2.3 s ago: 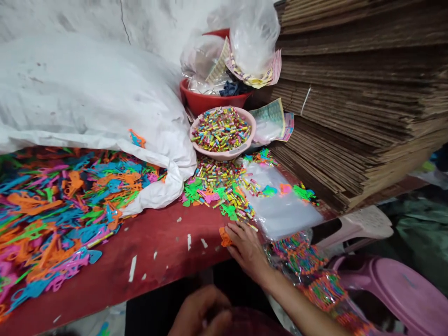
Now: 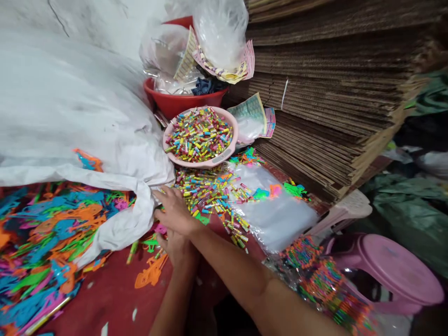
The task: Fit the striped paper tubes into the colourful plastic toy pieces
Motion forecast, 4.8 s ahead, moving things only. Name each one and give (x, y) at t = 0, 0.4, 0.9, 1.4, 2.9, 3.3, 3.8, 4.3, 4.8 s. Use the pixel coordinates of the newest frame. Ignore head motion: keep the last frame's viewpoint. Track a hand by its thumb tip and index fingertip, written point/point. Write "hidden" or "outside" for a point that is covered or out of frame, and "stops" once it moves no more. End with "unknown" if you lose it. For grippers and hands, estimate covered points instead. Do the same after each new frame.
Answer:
left hand: (190, 227)/(188, 218) (190, 228)/(181, 217) (142, 277)/(136, 272) (112, 319)/(114, 307) (200, 267)/(193, 252) (194, 266)/(192, 252) (187, 269)/(189, 258) outside outside
right hand: (160, 208)/(155, 192) (210, 197)/(212, 187) (162, 231)/(153, 220) (113, 299)/(117, 302) (230, 221)/(222, 214) (242, 192)/(238, 181) (192, 215)/(185, 204) (169, 228)/(159, 216) (66, 304)/(60, 308)

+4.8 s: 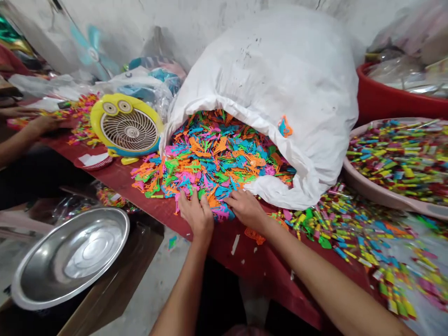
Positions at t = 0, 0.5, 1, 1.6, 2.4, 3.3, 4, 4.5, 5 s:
bunch of blue, pink and orange toy guns: hidden hidden (286, 207) (263, 211) (246, 212) (253, 208) hidden hidden hidden
left hand: (203, 196)/(196, 188) (228, 220)/(220, 203) (242, 243)/(243, 228) (176, 213)/(175, 204) (202, 212)/(199, 197) (173, 199)/(162, 191) (195, 201)/(186, 190) (236, 220)/(232, 213) (234, 223)/(233, 215)
right hand: (231, 204)/(226, 203) (259, 214)/(256, 212) (281, 224)/(283, 219) (253, 226)/(258, 224) (232, 215)/(229, 223) (240, 213)/(244, 225) unknown

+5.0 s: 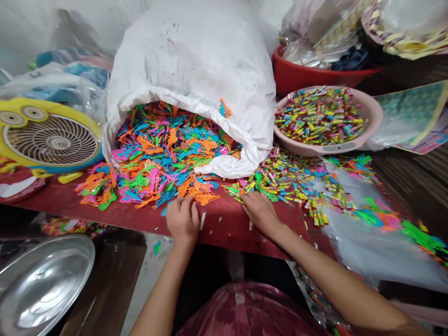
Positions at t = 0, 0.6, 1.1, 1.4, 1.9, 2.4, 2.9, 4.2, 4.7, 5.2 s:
orange plastic toy gun: (206, 197) (221, 205) (226, 207) (243, 212) (278, 198) (290, 200) (254, 202) (277, 201) (276, 201) (359, 190)
striped paper tube: hidden hidden hidden hidden hidden (237, 189) (238, 199) (259, 203) (262, 202) hidden
left hand: (195, 203)/(194, 197) (216, 209)/(215, 208) (216, 199)/(218, 199) (234, 203)/(232, 201) (235, 198)/(240, 191) (236, 197)/(235, 197) (246, 203)/(237, 199) (263, 208)/(260, 200) (266, 211)/(268, 204) (242, 198)/(245, 192)
right hand: (245, 203)/(240, 201) (240, 207)/(227, 198) (234, 202)/(225, 204) (250, 206)/(241, 193) (271, 208)/(270, 218) (288, 209)/(283, 214) (253, 214)/(252, 193) (279, 211)/(275, 211) (279, 212)/(272, 209) (358, 196)/(363, 198)

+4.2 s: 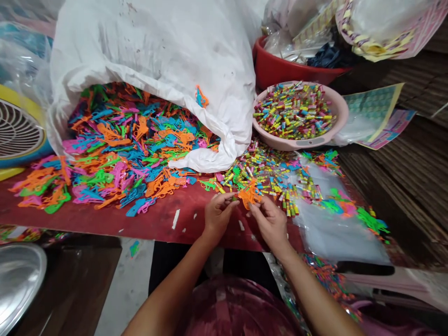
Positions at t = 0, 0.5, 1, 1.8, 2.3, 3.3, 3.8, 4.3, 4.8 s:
orange plastic toy gun: (249, 194) (248, 195) (325, 181) (323, 191) stops
orange plastic toy gun: hidden hidden hidden hidden (207, 183) (313, 175) (328, 184) stops
pink toy gun tangled with an orange piece: hidden hidden hidden hidden hidden (219, 177) (216, 176) (232, 188) (259, 187)
yellow striped paper tube: hidden hidden hidden (190, 195) (200, 181) (197, 190) (198, 192) (197, 193) (220, 196)
left hand: (237, 202)/(235, 194) (240, 205)/(243, 198) (218, 192)/(222, 187) (194, 196)/(194, 196) (206, 182)/(201, 182) (201, 193)/(198, 191) (202, 195)/(200, 193) (202, 195)/(200, 194) (224, 199)/(220, 197)
right hand: (252, 205)/(249, 204) (252, 206)/(246, 203) (323, 187)/(328, 188) (206, 184)/(206, 187) (212, 186)/(210, 182) (316, 177)/(321, 179) (218, 179)/(219, 175) (244, 193)/(241, 194) (266, 195)/(263, 199)

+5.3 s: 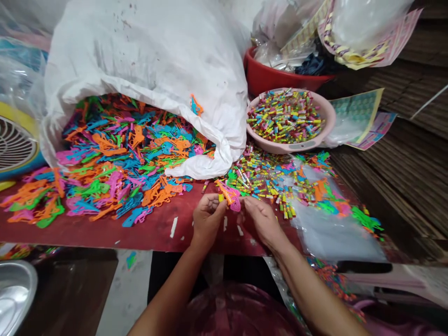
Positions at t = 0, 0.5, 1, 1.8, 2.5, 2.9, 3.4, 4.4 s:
pink toy gun tangled with an orange piece: (231, 197) (237, 203) (240, 209) (246, 191) (249, 190) (249, 195) (238, 198) (254, 201)
yellow striped paper tube: (221, 198) (226, 203) (228, 205) (227, 202) (234, 203) (235, 202) (225, 200) (235, 205)
left hand: (228, 201)/(224, 199) (229, 207)/(229, 203) (233, 210)/(231, 207) (236, 206)/(230, 207) (242, 207)/(236, 208) (242, 205)/(235, 203) (236, 200)/(229, 200) (241, 210)/(237, 207)
right hand: (244, 201)/(234, 204) (253, 190)/(245, 183) (246, 202)/(234, 197) (250, 205)/(249, 209) (247, 205)/(247, 206) (245, 207)/(245, 211) (250, 205)/(243, 199) (257, 205)/(257, 206)

